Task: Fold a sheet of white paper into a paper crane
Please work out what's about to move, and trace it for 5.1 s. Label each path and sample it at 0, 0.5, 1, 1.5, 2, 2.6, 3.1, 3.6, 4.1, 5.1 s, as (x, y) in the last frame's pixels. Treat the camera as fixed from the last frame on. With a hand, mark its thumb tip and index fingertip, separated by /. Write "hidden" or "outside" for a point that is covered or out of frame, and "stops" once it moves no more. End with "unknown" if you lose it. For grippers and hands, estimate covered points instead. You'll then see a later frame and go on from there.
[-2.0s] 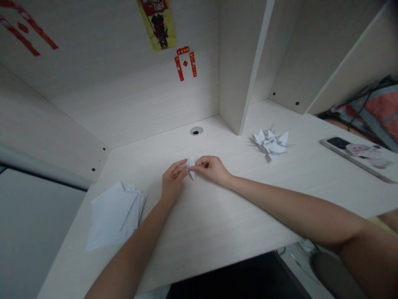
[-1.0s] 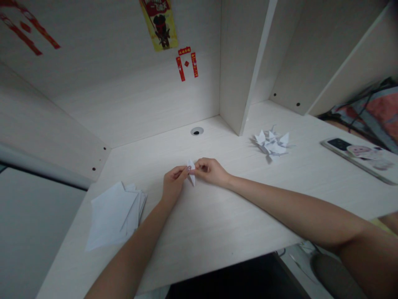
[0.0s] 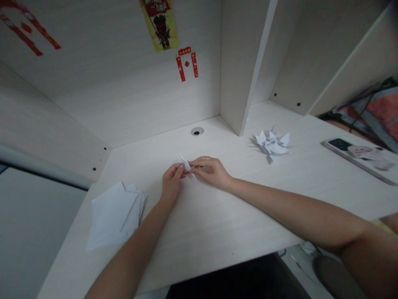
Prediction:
right hand: (192, 171)/(187, 166) (196, 171)/(183, 167) (193, 173)/(187, 167) (192, 174)/(189, 170) (191, 169)/(192, 169) (194, 165)/(194, 166) (192, 168)/(193, 167) (193, 165)/(195, 166) (191, 170)/(196, 170) (191, 167)/(191, 170)

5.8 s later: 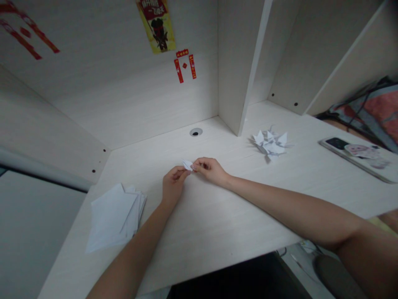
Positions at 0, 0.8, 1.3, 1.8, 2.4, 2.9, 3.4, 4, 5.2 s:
left hand: (191, 173)/(189, 170) (189, 171)/(187, 173) (188, 172)/(186, 173) (188, 174)/(185, 176) (187, 170)/(180, 162) (191, 172)/(187, 163) (193, 174)/(183, 160) (193, 168)/(192, 164) (194, 171)/(192, 165)
right hand: (192, 166)/(192, 172) (191, 169)/(188, 166) (191, 169)/(190, 166) (190, 170)/(191, 169) (191, 167)/(190, 167) (192, 167)/(191, 168) (192, 169)/(190, 170) (196, 166)/(194, 166) (198, 161)/(196, 162)

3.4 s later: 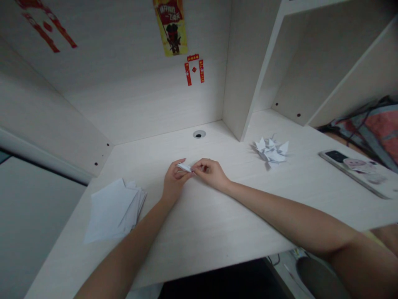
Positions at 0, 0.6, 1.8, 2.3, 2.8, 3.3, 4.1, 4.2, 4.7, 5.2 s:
white folded paper crane: (185, 168) (191, 162) (192, 165) (196, 167) (196, 168) (196, 167) (193, 164) stops
left hand: (194, 174)/(186, 160) (195, 168)/(194, 164) (196, 171)/(194, 165) (200, 174)/(199, 169) (200, 175)/(199, 170) (199, 174)/(198, 169) (197, 170)/(194, 166) stops
right hand: (194, 170)/(192, 170) (198, 167)/(196, 167) (200, 162)/(198, 162) (198, 165)/(198, 164) (199, 164)/(199, 164) (200, 162)/(199, 163) (202, 159)/(202, 161) (202, 159)/(202, 161) (203, 159)/(201, 161) (199, 163)/(198, 164)

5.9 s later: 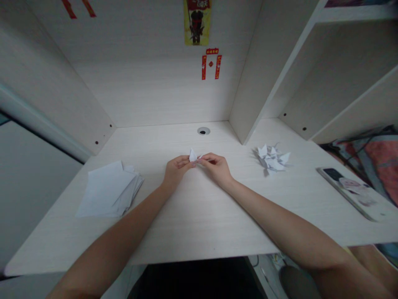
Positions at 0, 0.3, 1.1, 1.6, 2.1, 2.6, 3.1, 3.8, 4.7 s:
white folded paper crane: (193, 157) (193, 157) (193, 156) (194, 157) (195, 157) (195, 158) (196, 159) (194, 161) (194, 165)
left hand: (197, 164)/(195, 159) (196, 164)/(194, 159) (198, 164)/(196, 160) (198, 164)/(197, 160) (198, 164)/(197, 160) (198, 165)/(196, 160) (197, 165)/(193, 154) (187, 158)/(188, 157) (190, 162)/(190, 163)
right hand: (198, 160)/(198, 161) (199, 160)/(199, 160) (199, 159)/(199, 159) (200, 159)/(200, 159) (202, 157)/(200, 157) (203, 155)/(201, 156) (196, 164)/(195, 164) (194, 165)/(195, 166) (191, 171)/(196, 173)

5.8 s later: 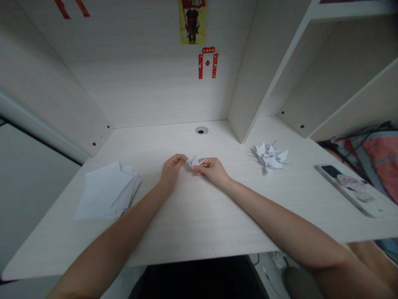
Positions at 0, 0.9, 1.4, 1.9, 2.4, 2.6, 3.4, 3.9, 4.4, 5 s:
white folded paper crane: (194, 163) (194, 160) (195, 160) (196, 160) (197, 158) (196, 158) (193, 157) (193, 157) (190, 157) (188, 155)
left hand: (186, 160)/(186, 162) (184, 159)/(184, 160) (185, 160)/(185, 161) (185, 158)/(186, 154) (193, 164)/(194, 167) (193, 164)/(193, 167) (195, 165)/(191, 169) (196, 163)/(192, 168) (194, 163)/(188, 170) (191, 161)/(188, 168)
right hand: (191, 168)/(194, 169) (190, 165)/(193, 168) (191, 164)/(193, 169) (191, 164)/(194, 168) (194, 163)/(194, 166) (193, 163)/(193, 165) (195, 163)/(196, 165) (200, 156)/(199, 155) stops

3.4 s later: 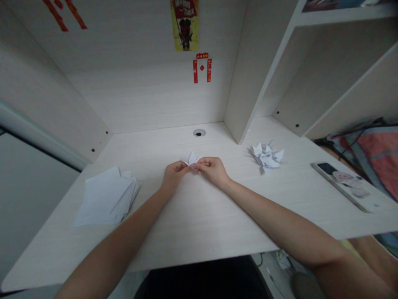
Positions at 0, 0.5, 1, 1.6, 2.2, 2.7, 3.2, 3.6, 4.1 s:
right hand: (193, 166)/(194, 167) (198, 158)/(197, 158) (197, 158)/(197, 160) (197, 159)/(197, 159) (197, 160)/(197, 160) (197, 159)/(197, 159) (202, 155)/(199, 150) (199, 158)/(197, 155) (200, 159)/(199, 156)

